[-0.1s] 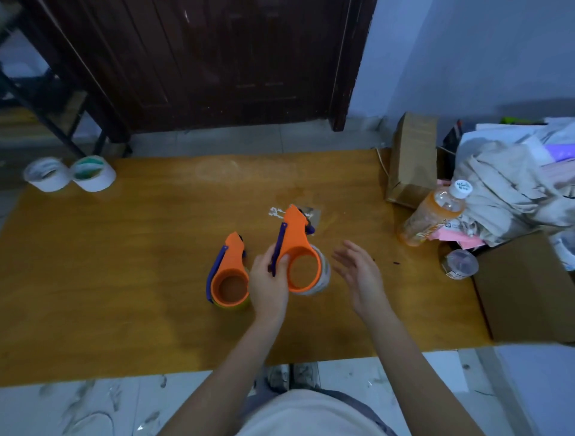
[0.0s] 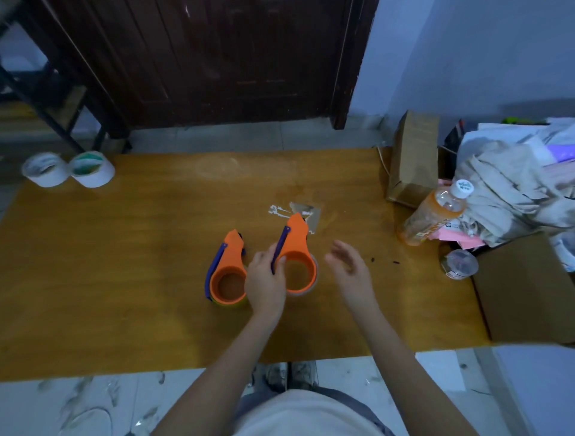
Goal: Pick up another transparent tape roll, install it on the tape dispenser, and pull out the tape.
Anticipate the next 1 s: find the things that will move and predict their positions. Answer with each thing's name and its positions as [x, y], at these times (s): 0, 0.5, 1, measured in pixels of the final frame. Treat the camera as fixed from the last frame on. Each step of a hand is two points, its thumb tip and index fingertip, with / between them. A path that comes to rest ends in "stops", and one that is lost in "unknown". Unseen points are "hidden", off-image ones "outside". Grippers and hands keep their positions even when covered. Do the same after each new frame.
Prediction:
left hand: [282, 253]/[274, 240] [282, 273]/[270, 257] [289, 290]/[282, 273]
right hand: [327, 254]/[331, 241] [293, 294]/[295, 263] [292, 298]/[295, 266]

